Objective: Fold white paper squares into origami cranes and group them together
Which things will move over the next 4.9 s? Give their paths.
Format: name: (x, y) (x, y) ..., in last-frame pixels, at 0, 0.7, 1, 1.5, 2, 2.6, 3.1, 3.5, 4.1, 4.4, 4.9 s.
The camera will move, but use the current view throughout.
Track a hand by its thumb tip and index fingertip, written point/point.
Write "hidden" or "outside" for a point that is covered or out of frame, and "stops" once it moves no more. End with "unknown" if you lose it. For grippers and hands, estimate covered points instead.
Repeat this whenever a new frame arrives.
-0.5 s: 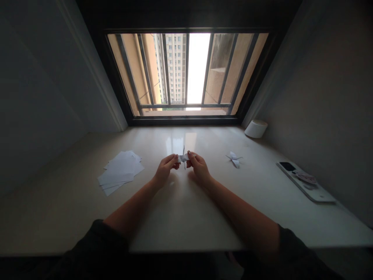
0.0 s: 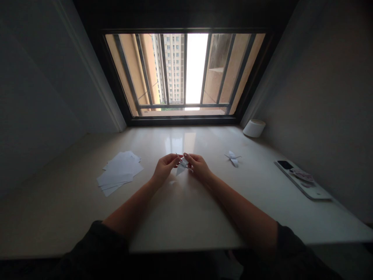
white origami crane: (182, 164) (185, 164) (183, 160) (184, 162) (185, 162) (180, 157) (179, 156) (180, 157) (179, 157) stops
left hand: (181, 158)/(182, 158) (183, 161)/(184, 160) (180, 157)/(181, 157) (181, 159)/(181, 160) (182, 160)/(182, 160) (177, 156)/(177, 155) (175, 157)/(176, 156) (176, 157)/(177, 157) (176, 155)/(176, 157) stops
right hand: (186, 154)/(185, 163) (187, 153)/(186, 162) (192, 152)/(190, 143) (188, 158)/(182, 153) (189, 157)/(186, 160) (186, 156)/(186, 161) (180, 160)/(178, 164) (180, 160)/(179, 164) (178, 164)/(178, 170) (177, 166)/(176, 167) (183, 159)/(185, 162)

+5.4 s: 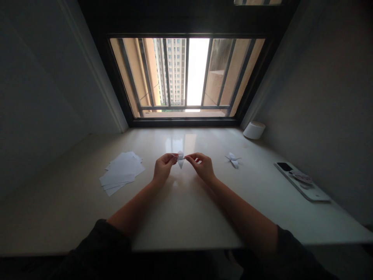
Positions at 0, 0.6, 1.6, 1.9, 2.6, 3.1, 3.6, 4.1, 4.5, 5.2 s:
white origami crane: (181, 158) (181, 157) (219, 158) (236, 164) stops
white paper square: hidden hidden hidden hidden hidden hidden hidden (127, 163) (129, 164) (133, 158)
left hand: (178, 157)/(178, 157) (178, 158)/(178, 157) (184, 162)/(184, 158) (185, 163)/(185, 162) (185, 163)/(185, 162) (185, 162)/(186, 163) (179, 165)/(178, 165) (136, 173)/(124, 170) (133, 174)/(122, 167) (140, 158)/(129, 148)
right hand: (187, 158)/(187, 158) (188, 157)/(188, 159) (227, 160)/(228, 159) (246, 168)/(246, 167) (241, 162)/(242, 162) (248, 154)/(247, 151) (184, 165)/(182, 164) (184, 168)/(182, 168) (185, 169)/(182, 170) (184, 168)/(181, 166)

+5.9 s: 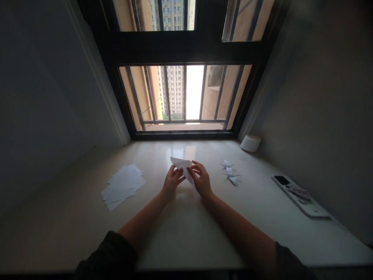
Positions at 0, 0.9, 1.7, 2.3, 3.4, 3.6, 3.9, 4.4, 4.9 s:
white paper square: (183, 167) (184, 170) (184, 173) (184, 173) (185, 175) (185, 175) (183, 168) (186, 170) (183, 169)
right hand: (190, 169)/(190, 170) (190, 168)/(189, 165) (190, 170)/(188, 166) (190, 170)/(188, 166) (190, 170)/(188, 166) (190, 170)/(188, 167) (191, 168)/(202, 155) (185, 171)/(184, 171) (183, 173)/(184, 175)

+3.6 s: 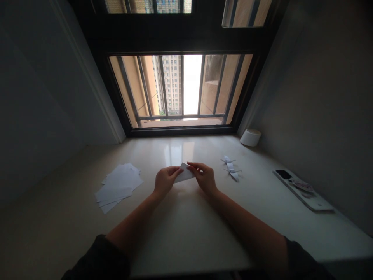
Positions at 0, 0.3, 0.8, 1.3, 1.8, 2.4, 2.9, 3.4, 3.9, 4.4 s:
white paper square: (185, 173) (183, 166) (186, 167) (182, 167) (183, 167) (183, 166) (184, 165) (186, 166) (184, 164) (184, 168)
left hand: (183, 170)/(183, 169) (177, 165)/(178, 164) (181, 168)/(181, 167) (177, 165)/(178, 167) (177, 166)/(178, 168) (179, 165)/(181, 171) (186, 173)/(187, 173) (187, 175)/(187, 177) (185, 173)/(185, 173) (179, 167)/(180, 170)
right hand: (190, 167)/(188, 164) (191, 165)/(203, 151) (185, 168)/(184, 169) (183, 171)/(183, 173) (184, 169)/(186, 175) (187, 169)/(187, 174) (189, 166)/(189, 171) (200, 158)/(197, 162) (191, 165)/(189, 169) (190, 166)/(189, 171)

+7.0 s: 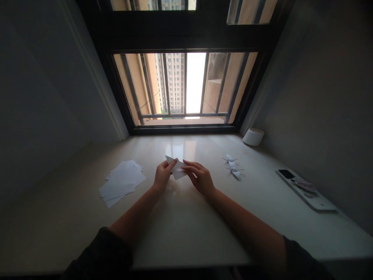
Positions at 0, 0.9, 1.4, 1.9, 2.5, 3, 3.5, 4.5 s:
white paper square: (178, 168) (184, 160) (181, 162) (180, 163) (183, 156) (186, 156) (182, 161) (185, 166)
left hand: (177, 160)/(178, 163) (179, 163)/(177, 155) (173, 161)/(175, 157) (169, 164)/(172, 161) (171, 159)/(172, 157) (175, 160)/(175, 157) (179, 161)/(177, 154) (181, 164)/(180, 158)
right hand: (186, 171)/(181, 169) (193, 165)/(190, 158) (194, 168)/(190, 158) (190, 168)/(189, 162) (194, 163)/(193, 164) (198, 159)/(198, 159) (193, 164)/(193, 162) (191, 165)/(191, 160)

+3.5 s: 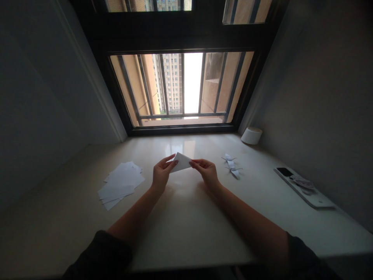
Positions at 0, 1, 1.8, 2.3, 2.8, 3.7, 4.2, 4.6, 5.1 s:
white paper square: (181, 162) (184, 167) (184, 171) (187, 164) (186, 165) (183, 164) (184, 165) (180, 172) (169, 163)
left hand: (178, 161)/(175, 155) (180, 165)/(179, 158) (182, 169)/(182, 168) (182, 166)/(182, 167) (184, 167)/(184, 169) (180, 163)/(181, 167) (184, 167)/(183, 170) (184, 169)/(184, 170) (171, 158)/(170, 159)
right hand: (192, 164)/(192, 162) (190, 165)/(189, 160) (190, 166)/(189, 159) (186, 167)/(186, 169) (187, 168)/(188, 172) (186, 166)/(185, 169) (190, 165)/(188, 169) (185, 170)/(184, 174) (181, 174)/(181, 178)

